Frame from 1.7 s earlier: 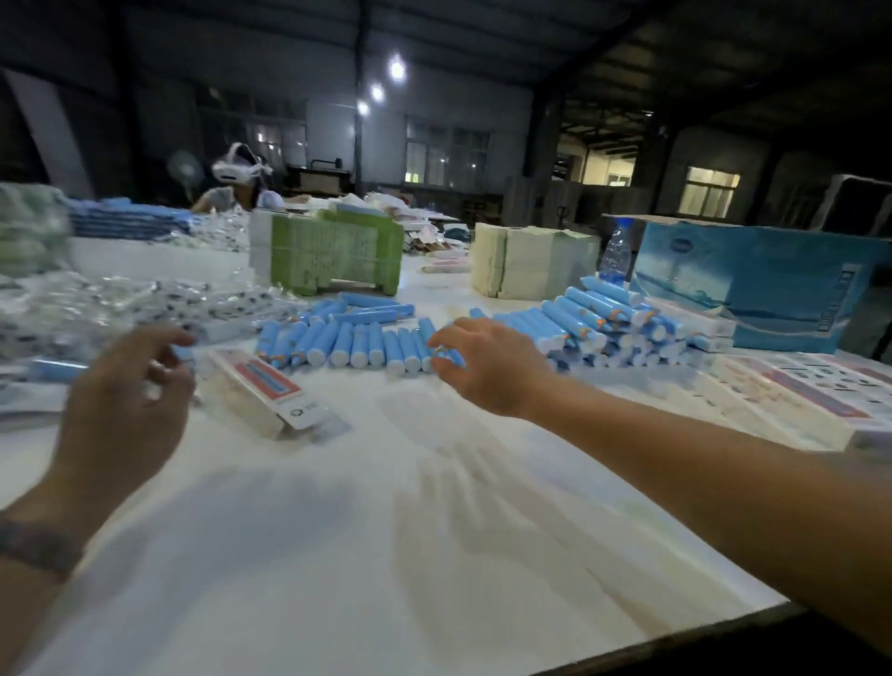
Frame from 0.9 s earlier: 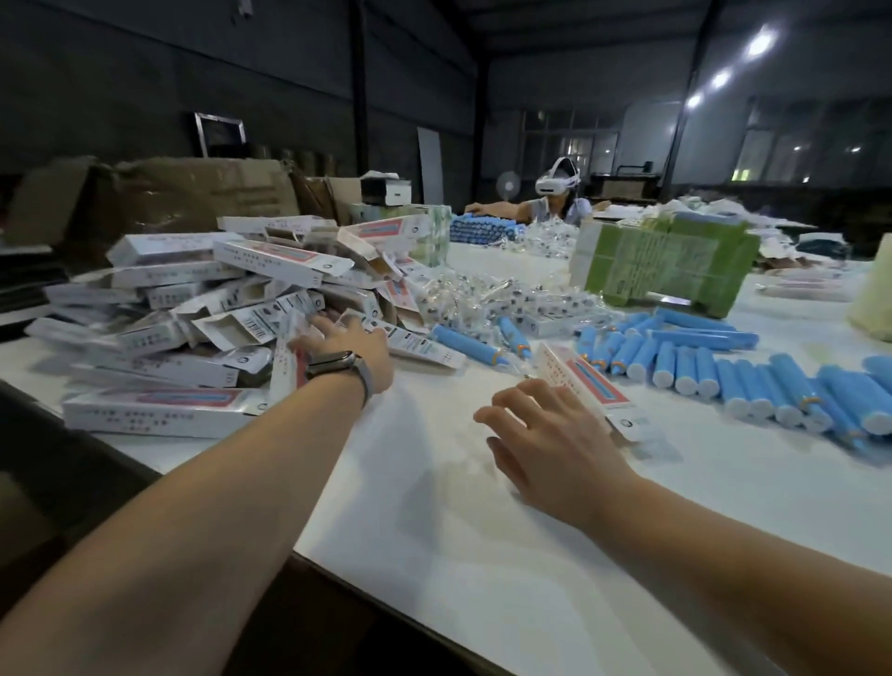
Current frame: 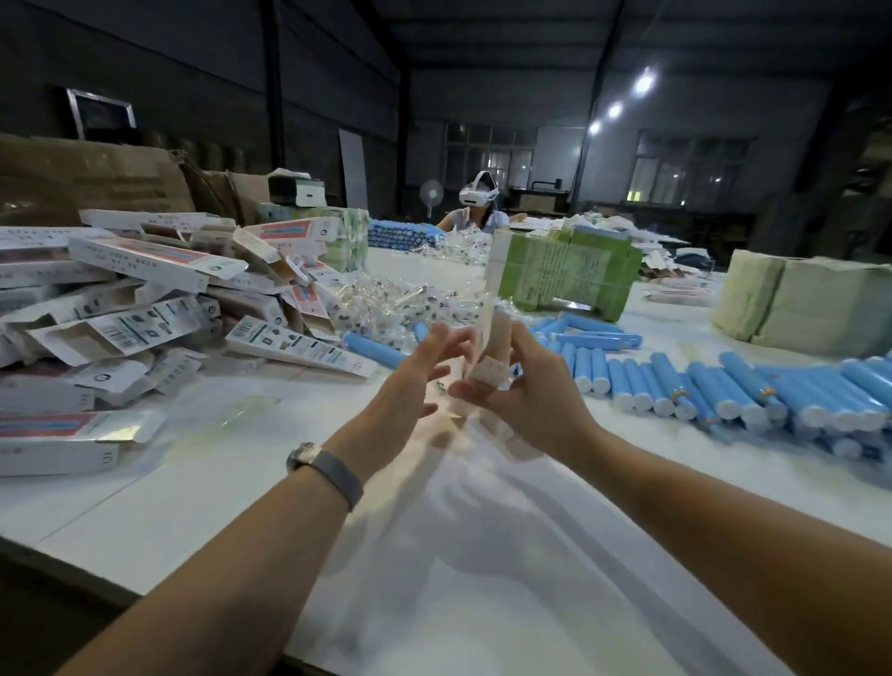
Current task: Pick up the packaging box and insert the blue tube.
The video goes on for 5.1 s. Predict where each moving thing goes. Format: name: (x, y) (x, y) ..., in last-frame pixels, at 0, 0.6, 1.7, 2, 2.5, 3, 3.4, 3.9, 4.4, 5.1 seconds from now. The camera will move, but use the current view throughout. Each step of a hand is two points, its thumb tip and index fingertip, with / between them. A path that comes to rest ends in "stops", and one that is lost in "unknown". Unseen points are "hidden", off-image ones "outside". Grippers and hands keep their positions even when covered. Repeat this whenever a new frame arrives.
white printed packaging box: (491, 339) (418, 355) (441, 356) (431, 358) (419, 346) (406, 345) (392, 338) (384, 326) (403, 332) (412, 335)
blue tube with orange ring: hidden hidden (541, 222) (477, 209) (439, 219) (410, 282) hidden hidden hidden hidden
left hand: (455, 320)/(485, 332) (434, 343)/(417, 320) (462, 343)/(437, 332) (451, 339)/(422, 330) (436, 338)/(411, 326) (422, 333)/(396, 321) (409, 327)/(377, 316) (403, 324)/(371, 310) (421, 330)/(394, 316) (431, 335)/(408, 324)
right hand: (446, 387)/(474, 340) (572, 350)/(567, 325) (522, 230)/(516, 246) (438, 247)/(450, 236) (401, 259)/(415, 243) (408, 258)/(408, 239) (418, 284)/(413, 265) (440, 372)/(425, 359) (458, 219)/(453, 238) (429, 277)/(423, 284)

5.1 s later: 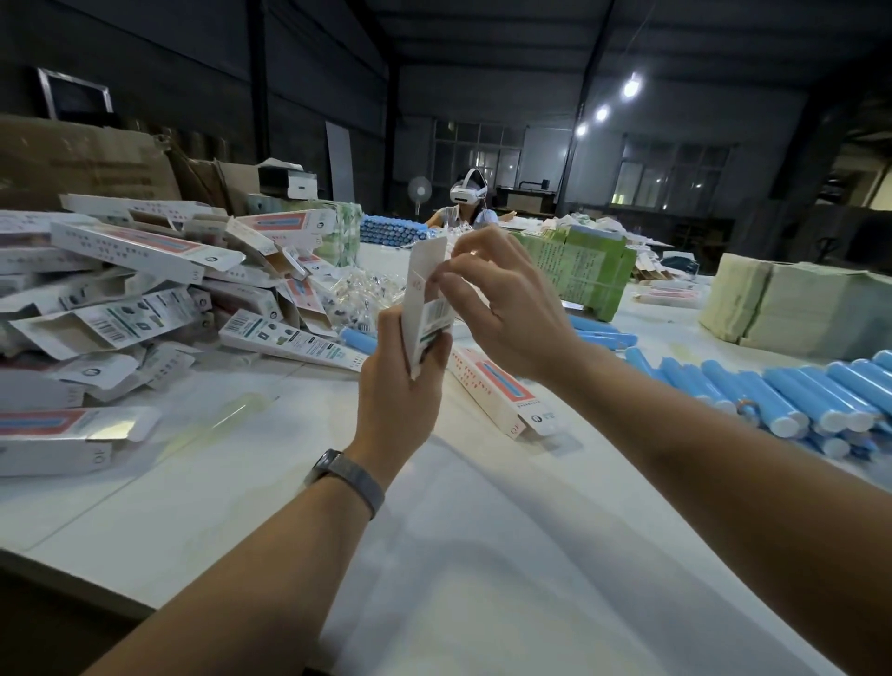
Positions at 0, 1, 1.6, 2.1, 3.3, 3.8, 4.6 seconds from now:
white printed packaging box: (424, 332) (440, 356) (431, 364) (436, 376) stops
left hand: (442, 332)/(419, 320) (418, 316)/(417, 284) (404, 305)/(419, 279) (408, 312)/(412, 280) (411, 315)/(414, 281) (411, 313)/(414, 270) (410, 315)/(422, 289)
right hand: (445, 273)/(435, 280) (440, 295)/(467, 274) (423, 299)/(452, 300) (424, 303)/(437, 291) (420, 302)/(424, 298) (424, 274)/(425, 282) (443, 298)/(446, 290)

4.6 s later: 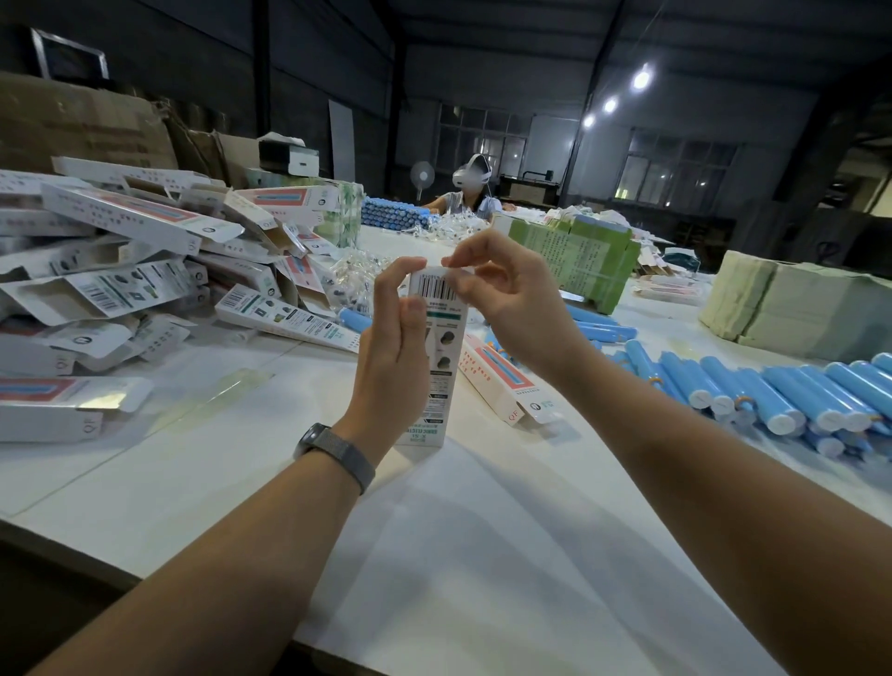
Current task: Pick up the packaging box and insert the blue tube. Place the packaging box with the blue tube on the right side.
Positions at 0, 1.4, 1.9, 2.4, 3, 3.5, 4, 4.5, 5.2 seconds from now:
white printed packaging box: (436, 357) hidden hidden outside hidden hidden hidden hidden hidden
white printed packaging box: (138, 219) (138, 219) (138, 219) (138, 219) (138, 219) (164, 200) (437, 285) (461, 318) (471, 318)
blue tube with orange ring: hidden hidden hidden hidden (612, 374) (612, 374) (612, 374) (612, 353) (614, 304)

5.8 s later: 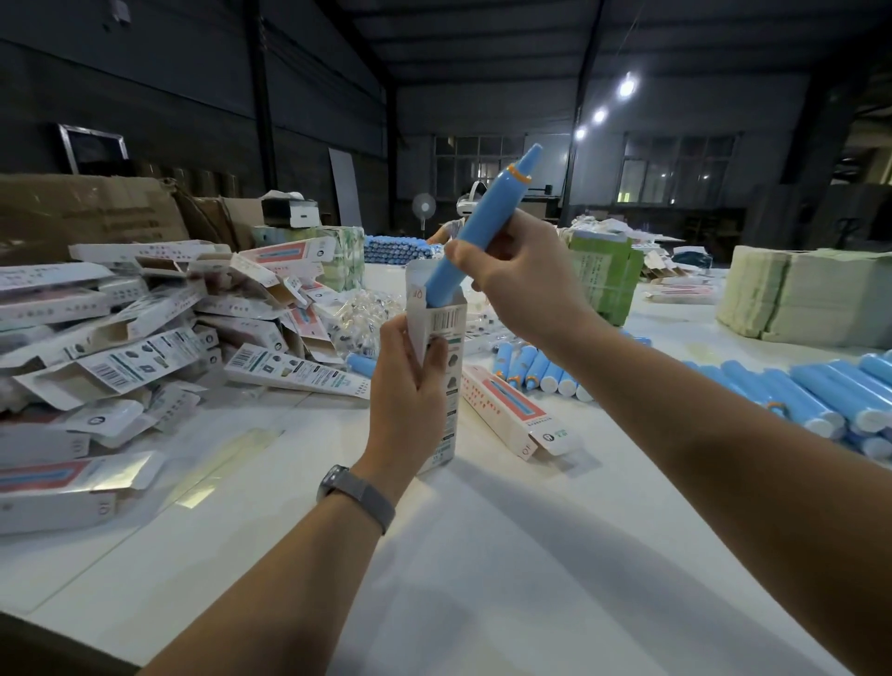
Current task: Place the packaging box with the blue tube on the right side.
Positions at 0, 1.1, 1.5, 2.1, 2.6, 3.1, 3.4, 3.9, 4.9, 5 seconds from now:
white printed packaging box: (439, 365) (429, 356) (347, 318) (377, 317) (384, 321) (398, 329) (395, 337) (412, 380) (422, 386) (422, 386)
blue tube with orange ring: (482, 226) (419, 291) hidden hidden hidden hidden (382, 305) (387, 301) hidden hidden
small clear plastic packet: hidden hidden hidden hidden (451, 290) (415, 258) hidden hidden hidden hidden
left hand: (439, 334)/(426, 323) (434, 334)/(419, 323) (353, 326)/(327, 312) (384, 332)/(361, 308) (388, 337)/(369, 316) (398, 338)/(381, 317) (393, 335)/(381, 316) (405, 330)/(388, 286) (408, 334)/(409, 307) (406, 333)/(407, 306)
right hand: (451, 237)/(462, 241) (413, 233)/(428, 260) (421, 308)/(418, 304) (428, 364)/(428, 363) (487, 240)/(468, 250) (400, 260)/(416, 230) (418, 276)/(407, 268) (415, 316)/(428, 254) (430, 333)/(423, 297) (432, 332)/(422, 300)

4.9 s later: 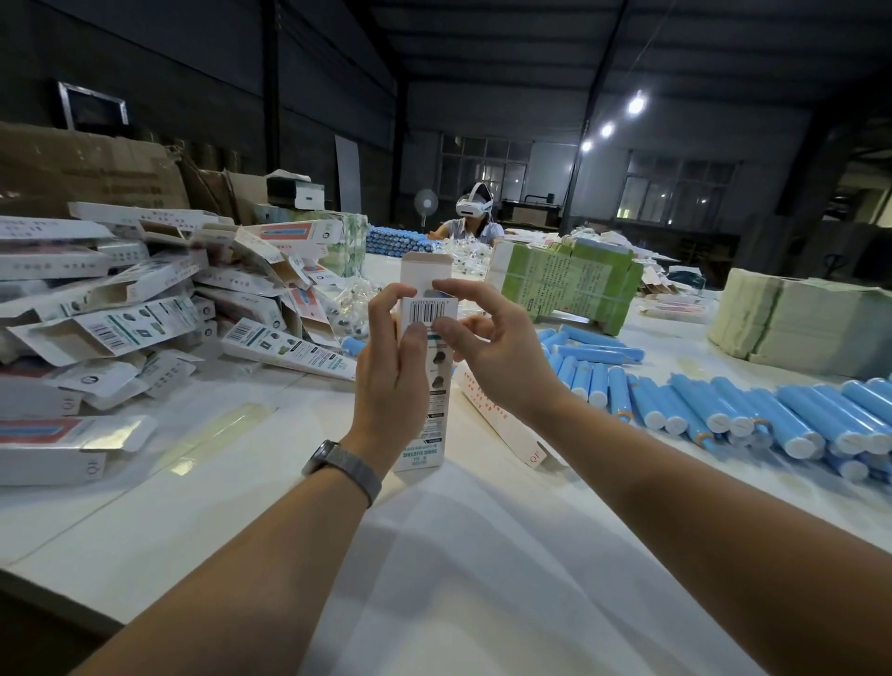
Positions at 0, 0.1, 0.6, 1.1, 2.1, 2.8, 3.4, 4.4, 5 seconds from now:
left hand: (416, 319)/(420, 292) (414, 318)/(418, 291) (411, 298)/(425, 290) (408, 299)/(415, 294) (407, 298)/(420, 299) (467, 348)/(415, 278) (461, 355)/(414, 274) (460, 351)/(417, 299) (463, 342)/(416, 299)
right hand: (436, 321)/(433, 285) (438, 319)/(431, 287) (441, 309)/(430, 292) (441, 292)/(431, 273) (426, 299)/(425, 302) (426, 285)/(431, 295) (414, 286)/(432, 294) (440, 315)/(440, 302) (440, 309)/(441, 305)

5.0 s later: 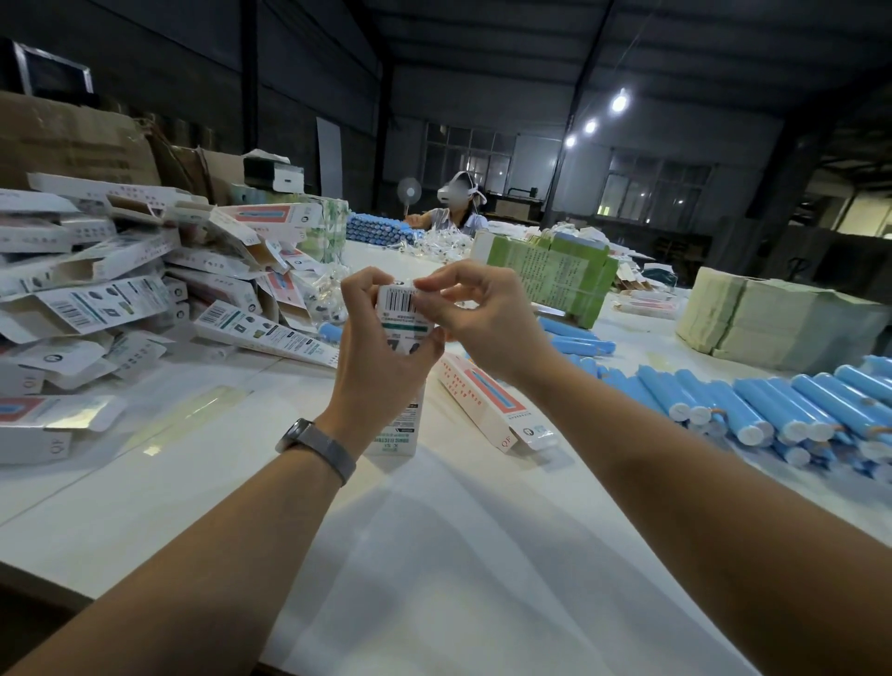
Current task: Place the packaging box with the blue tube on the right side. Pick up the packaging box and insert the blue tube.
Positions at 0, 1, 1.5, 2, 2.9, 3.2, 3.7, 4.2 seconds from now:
white printed packaging box: (134, 255) hidden hidden hidden (124, 257) (231, 279) (356, 333) (413, 324)

